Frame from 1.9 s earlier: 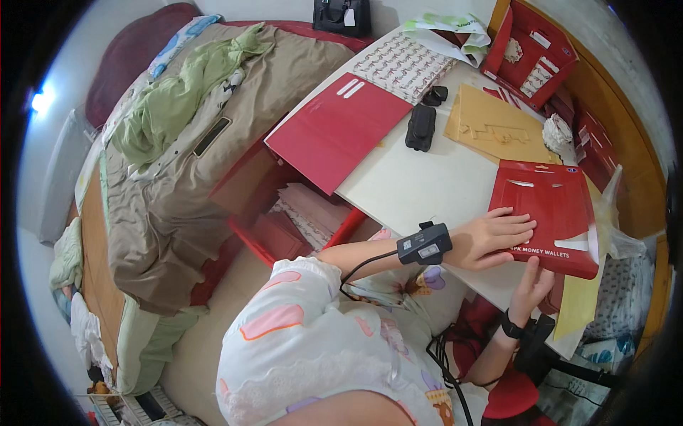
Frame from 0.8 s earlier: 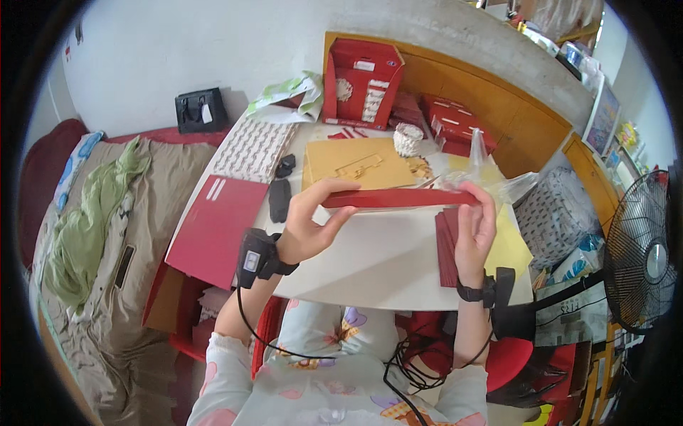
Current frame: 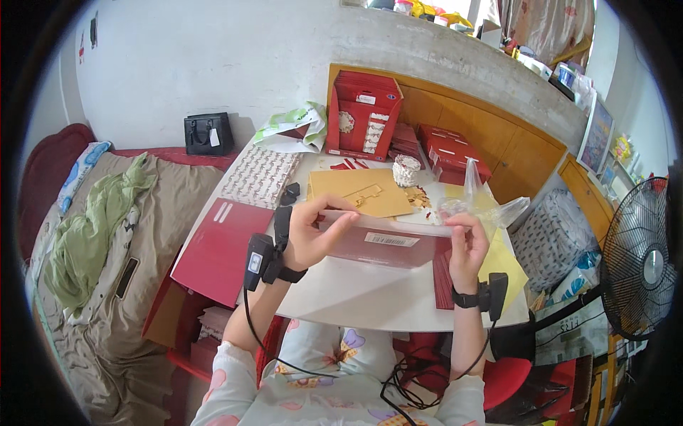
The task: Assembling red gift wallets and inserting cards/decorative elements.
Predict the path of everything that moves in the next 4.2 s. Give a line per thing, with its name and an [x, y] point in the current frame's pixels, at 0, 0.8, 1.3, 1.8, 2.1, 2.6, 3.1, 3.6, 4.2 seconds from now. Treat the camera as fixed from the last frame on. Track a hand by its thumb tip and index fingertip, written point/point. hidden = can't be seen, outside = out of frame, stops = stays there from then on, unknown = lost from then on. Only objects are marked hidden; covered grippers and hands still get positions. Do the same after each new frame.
red money wallets box: [384, 239] [380, 279] [382, 261] [383, 244] [381, 247] stops
left hand: [351, 218]/[347, 214] [361, 209]/[366, 203] [349, 197]/[352, 199] [344, 206]/[346, 200] [338, 208]/[340, 211] [334, 204]/[338, 204] [329, 202]/[337, 204] stops
right hand: [457, 225]/[452, 223] [440, 222]/[437, 222] [443, 221]/[441, 216] [453, 219]/[448, 214] [452, 225]/[446, 217] [456, 226]/[446, 221] [453, 231]/[445, 221] stops

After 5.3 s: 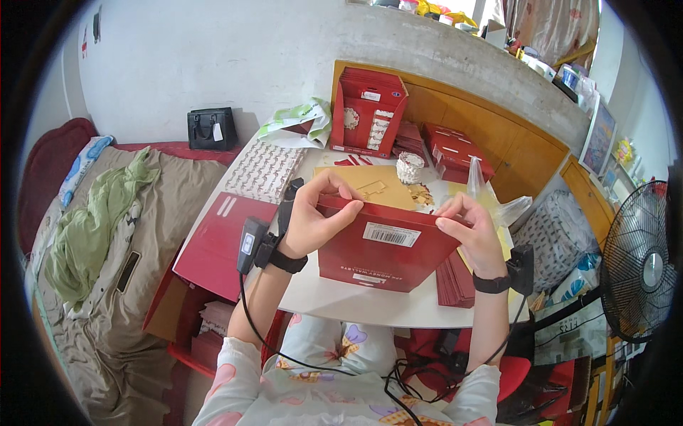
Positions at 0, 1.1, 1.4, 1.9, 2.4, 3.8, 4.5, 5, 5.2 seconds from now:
red money wallets box: [384, 245] [380, 250] [378, 252] [377, 248] [386, 243] [385, 255] [385, 249] [377, 255] [370, 265]
left hand: [358, 205]/[346, 200] [354, 203]/[337, 205] [357, 205]/[343, 205] [355, 213]/[354, 203] [355, 210]/[352, 207] [344, 222]/[337, 205] [349, 216]/[338, 200] [340, 280]/[339, 280] [343, 310]/[346, 303]
right hand: [440, 222]/[447, 219] [436, 218]/[437, 215] [424, 225]/[423, 217] [415, 220]/[423, 215] [448, 221]/[458, 204] [453, 224]/[459, 218] [451, 225]/[460, 222] [423, 287]/[424, 284] [409, 313]/[408, 307]

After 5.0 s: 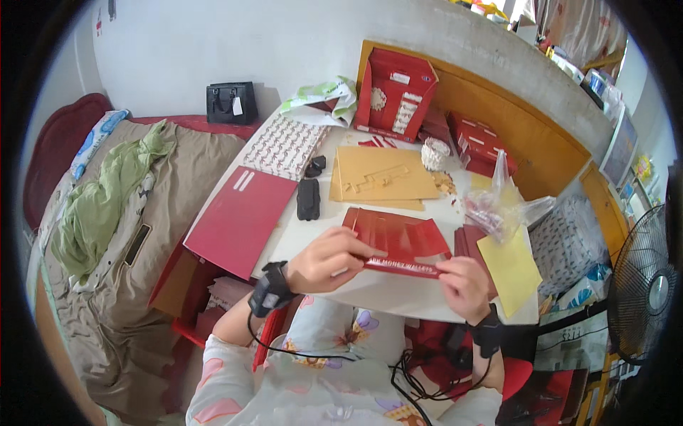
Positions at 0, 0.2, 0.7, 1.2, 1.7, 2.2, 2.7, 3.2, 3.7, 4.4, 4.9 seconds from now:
red money wallets box: [397, 241] [388, 251] [386, 254] [385, 253] [383, 253] [390, 254] stops
yellow adhesive backing sheet: [510, 269] [510, 269] [510, 269] [510, 269] [510, 269] [537, 261] [527, 256] [510, 268] [507, 269] stops
left hand: [359, 264]/[359, 265] [358, 295]/[362, 288] [366, 303]/[373, 292] [365, 305]/[372, 296] [347, 302]/[354, 294] [366, 311]/[374, 300] [416, 316]/[423, 309] [453, 295]/[459, 292] [449, 297]/[458, 284] [451, 295]/[460, 285] [458, 291]/[460, 285]
right hand: [442, 278]/[445, 275] [424, 303]/[424, 297] [402, 307]/[401, 297] [404, 307]/[402, 301] [418, 309]/[415, 302] [490, 302]/[500, 290] [509, 301]/[513, 292] [462, 314]/[464, 305] [472, 305]/[477, 300] [464, 302]/[472, 292] [472, 297]/[475, 290]

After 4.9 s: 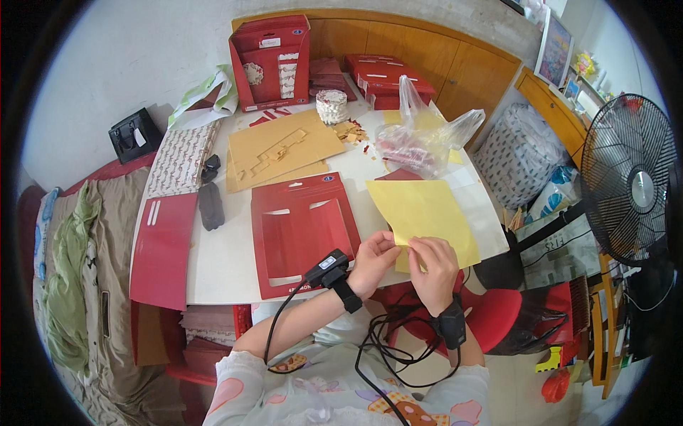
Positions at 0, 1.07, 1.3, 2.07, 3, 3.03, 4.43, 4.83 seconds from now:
red money wallets box: [304, 232] [304, 232] [304, 232] [304, 232] [307, 231] [305, 232] [301, 203] [301, 202]
small clear adhesive strip: hidden hidden hidden hidden [356, 278] [358, 277] [320, 232] [313, 230]
left hand: [399, 247]/[399, 240] [400, 242]/[409, 236] [402, 241]/[409, 236] [397, 250]/[403, 240] [306, 293]/[312, 279] [305, 293]/[312, 279] [276, 247]/[276, 238] [280, 240]/[280, 237]
right hand: [415, 251]/[415, 243] [422, 248]/[422, 242] [419, 248]/[423, 244] [437, 255]/[438, 258] [360, 285]/[364, 281] [361, 285]/[365, 280] [312, 259]/[324, 250] [316, 241]/[321, 238]

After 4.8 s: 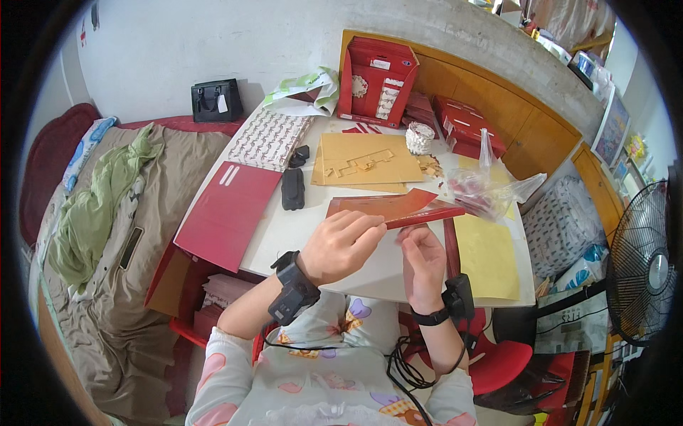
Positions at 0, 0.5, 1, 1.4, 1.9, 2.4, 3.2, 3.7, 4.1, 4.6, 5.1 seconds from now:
red money wallets box: [393, 210] [394, 209] [393, 209] [393, 209] [394, 207] [394, 208] [385, 218] [375, 229] [377, 237] [364, 240] [362, 243]
left hand: [373, 234]/[378, 230] [374, 239]/[384, 231] [371, 245]/[389, 231] [369, 247]/[395, 229] [372, 246]/[399, 222] [372, 245]/[389, 217] [366, 257]/[379, 240] [363, 277]/[368, 270] [361, 293]/[367, 286] [348, 297]/[353, 290] [321, 224]/[314, 208]
right hand: [403, 243]/[408, 242] [405, 237]/[410, 238] [407, 235]/[410, 236] [408, 234]/[409, 235] [406, 234]/[407, 231] [404, 232]/[405, 230] [396, 255]/[401, 254] [393, 275]/[396, 276] [385, 296]/[385, 292] [409, 290]/[410, 286] [406, 240]/[414, 224]

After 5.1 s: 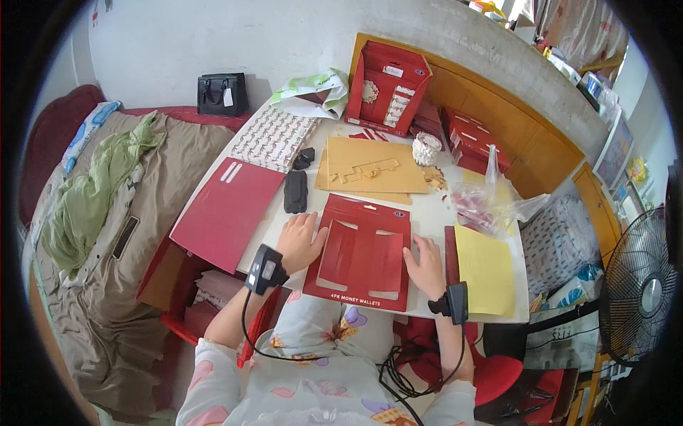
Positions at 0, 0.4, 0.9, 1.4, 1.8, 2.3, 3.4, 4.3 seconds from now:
red money wallets box: [361, 251] [368, 239] [395, 213] [385, 227] [413, 234] [470, 266] stops
red card insert with white back: [228, 212] [228, 212] [228, 212] [228, 212] [228, 212] [228, 212] [223, 208] [385, 205]
left hand: [322, 230]/[317, 213] [330, 213]/[328, 196] [327, 208]/[327, 182] [334, 190]/[335, 169] [342, 217]/[338, 191] [388, 288]/[400, 271] [266, 213]/[253, 211] [319, 197]/[321, 201]
right hand: [406, 252]/[415, 236] [419, 234]/[427, 218] [455, 234]/[474, 217] [436, 237]/[443, 216] [471, 253]/[473, 237] [502, 232]/[501, 230] [366, 258]/[367, 252] [411, 225]/[417, 203]

